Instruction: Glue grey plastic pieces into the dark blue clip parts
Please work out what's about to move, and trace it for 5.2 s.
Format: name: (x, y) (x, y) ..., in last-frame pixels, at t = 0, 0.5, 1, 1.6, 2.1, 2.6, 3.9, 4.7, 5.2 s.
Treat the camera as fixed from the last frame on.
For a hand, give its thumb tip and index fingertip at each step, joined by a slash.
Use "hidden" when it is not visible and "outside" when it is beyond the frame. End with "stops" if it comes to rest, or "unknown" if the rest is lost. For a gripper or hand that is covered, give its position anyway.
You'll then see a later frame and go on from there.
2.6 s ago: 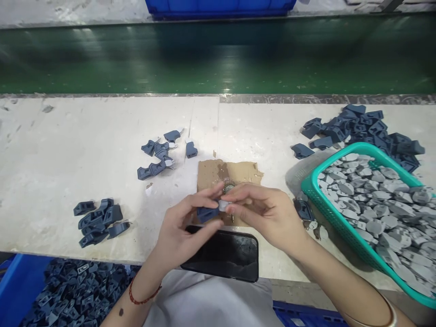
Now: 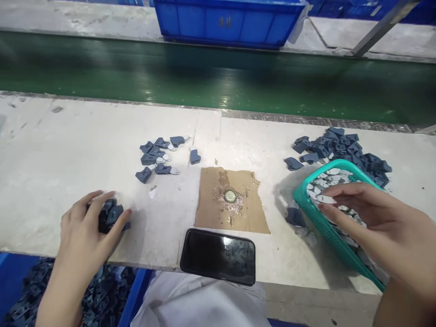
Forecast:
dark blue clip part: hidden (107, 215) (128, 205) (194, 207) (209, 202) (205, 204) (208, 205) (214, 213) (198, 225)
grey plastic piece: (326, 199) (236, 188) (230, 195) (230, 198) (234, 193) (234, 192) (219, 205) (224, 209) (194, 213)
left hand: (127, 210)/(118, 194) (125, 214)/(125, 199) (146, 206)/(140, 193) (199, 210)/(201, 202) (212, 212)/(214, 198) (213, 213)/(202, 203) (210, 203)/(211, 202) (220, 215)/(213, 228) (195, 216)/(201, 237)
right hand: (317, 205)/(324, 199) (234, 188)/(234, 189) (233, 198)/(225, 198) (234, 200)/(226, 199) (236, 194)/(232, 191) (236, 191)/(235, 188) (223, 209)/(219, 211) (226, 212)/(233, 226) (308, 178)/(300, 178)

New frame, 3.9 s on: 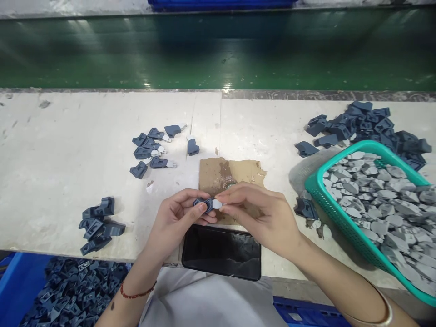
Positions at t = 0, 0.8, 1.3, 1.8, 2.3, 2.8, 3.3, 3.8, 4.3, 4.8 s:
dark blue clip part: (204, 205) (211, 212) (190, 230) (155, 229) (140, 192) (145, 172) stops
grey plastic piece: (217, 203) (224, 206) (186, 216) (152, 219) (153, 189) (158, 173) stops
dark blue clip part: (108, 205) (108, 205) (108, 205) (108, 205) (108, 205) (103, 207) (99, 208) (131, 208) (188, 210) (198, 209)
grey plastic piece: hidden hidden hidden (343, 185) (314, 171) (247, 184) (244, 181) (237, 187) (235, 191) (236, 192)
left hand: (207, 200)/(210, 198) (220, 213)/(213, 226) (188, 220)/(197, 241) (158, 209)/(153, 240) (165, 188)/(156, 189) (118, 194)/(99, 180) (115, 203)/(106, 205) (139, 196)/(135, 188) (190, 206)/(187, 198) (202, 208)/(193, 203)
right hand: (223, 206)/(218, 209) (226, 209)/(235, 224) (326, 167)/(315, 167) (330, 187)/(339, 184) (308, 177)/(301, 162) (245, 184)/(239, 178) (243, 182)/(238, 177) (241, 189)/(228, 189) (242, 192)/(230, 194) (242, 192)/(231, 194)

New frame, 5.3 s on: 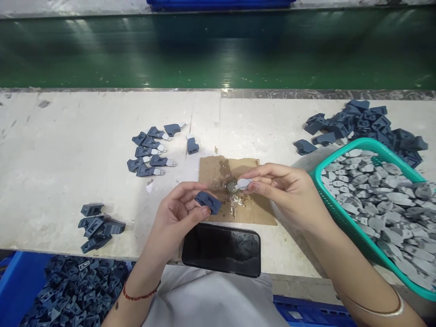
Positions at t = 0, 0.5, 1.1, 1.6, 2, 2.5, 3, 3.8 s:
dark blue clip part: (208, 202) (215, 201) (207, 196) (204, 196) (203, 197) (208, 203) (219, 200) (212, 218)
grey plastic piece: (243, 184) (234, 195) (240, 186) (235, 196) (228, 202) (223, 203) (237, 195) (227, 215)
left hand: (212, 204)/(207, 190) (214, 200)/(216, 196) (210, 199)/(208, 188) (203, 194)/(204, 181) (207, 199)/(207, 192) (216, 202)/(209, 197) (226, 208)/(224, 193) (222, 223)/(214, 235)
right hand: (243, 185)/(242, 179) (236, 197)/(236, 193) (241, 190)/(242, 185) (235, 200)/(240, 196) (232, 206)/(233, 206) (232, 206)/(225, 211) (239, 198)/(238, 198) (226, 217)/(237, 231)

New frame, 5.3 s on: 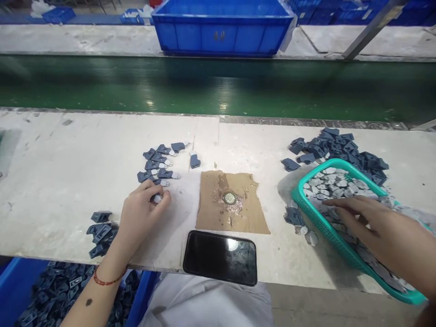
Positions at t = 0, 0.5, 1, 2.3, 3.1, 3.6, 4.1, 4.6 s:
dark blue clip part: (151, 195) (151, 187) stops
dark blue clip part: (102, 216) (102, 216) (96, 216) (212, 213) (210, 207) (211, 209) (210, 210) (214, 217)
grey plastic piece: (328, 203) (251, 188) (240, 191) (232, 194) (237, 189) (223, 206) (220, 207) (226, 210)
left hand: (166, 192)/(162, 204) (166, 192)/(155, 180) (114, 211)/(110, 210) (216, 215)/(214, 208) (212, 208)/(212, 197) (214, 207)/(215, 206) (215, 206)/(215, 207) (222, 220)/(208, 232)
right hand: (332, 210)/(323, 209) (250, 181)/(239, 184) (240, 185)/(234, 188) (233, 194)/(239, 202) (237, 187)/(234, 188) (225, 207)/(227, 208) (220, 206)/(222, 212) (225, 205)/(231, 220)

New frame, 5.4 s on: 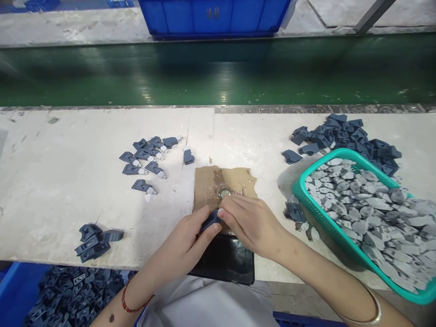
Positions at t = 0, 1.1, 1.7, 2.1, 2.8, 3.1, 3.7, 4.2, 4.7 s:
dark blue clip part: (212, 219) (163, 197) (141, 176) stops
grey plastic piece: hidden (172, 200) (152, 176) stops
dark blue clip part: (114, 235) (114, 235) (110, 236) (107, 236) (143, 220) (164, 211) (192, 210) (197, 209) (199, 206)
grey plastic piece: hidden hidden hidden (245, 186) (235, 185) (233, 191) (224, 194) (225, 191) (229, 192)
left hand: (218, 221)/(216, 232) (178, 202)/(172, 201) (131, 193)/(116, 174) (123, 235)/(119, 220) unknown
right hand: (220, 210)/(227, 224) (303, 189)/(301, 194) unknown

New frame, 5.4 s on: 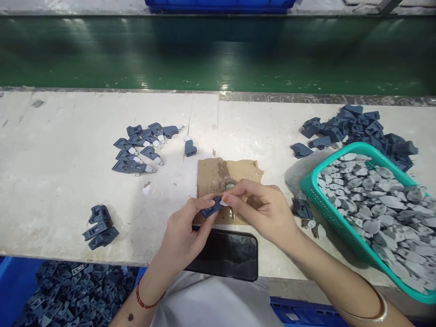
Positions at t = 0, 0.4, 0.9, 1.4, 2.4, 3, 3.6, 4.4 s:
dark blue clip part: (213, 207) (214, 210) (212, 217) (215, 214) (209, 218) (195, 205) (145, 175) (145, 175)
grey plastic piece: (224, 201) (224, 201) (227, 214) (227, 211) (225, 217) (210, 201) (156, 168) (156, 168)
left hand: (213, 211)/(213, 208) (215, 213)/(219, 209) (221, 218)/(223, 226) (223, 213)/(229, 221) (215, 224)/(223, 217) (203, 208)/(210, 200) (122, 204)/(116, 189) (124, 221)/(116, 205)
right hand: (224, 195)/(227, 206) (224, 196)/(226, 209) (225, 207)/(228, 218) (229, 204)/(242, 225) (226, 219)/(229, 224) (258, 194)/(258, 205) (328, 201)/(333, 204) unknown

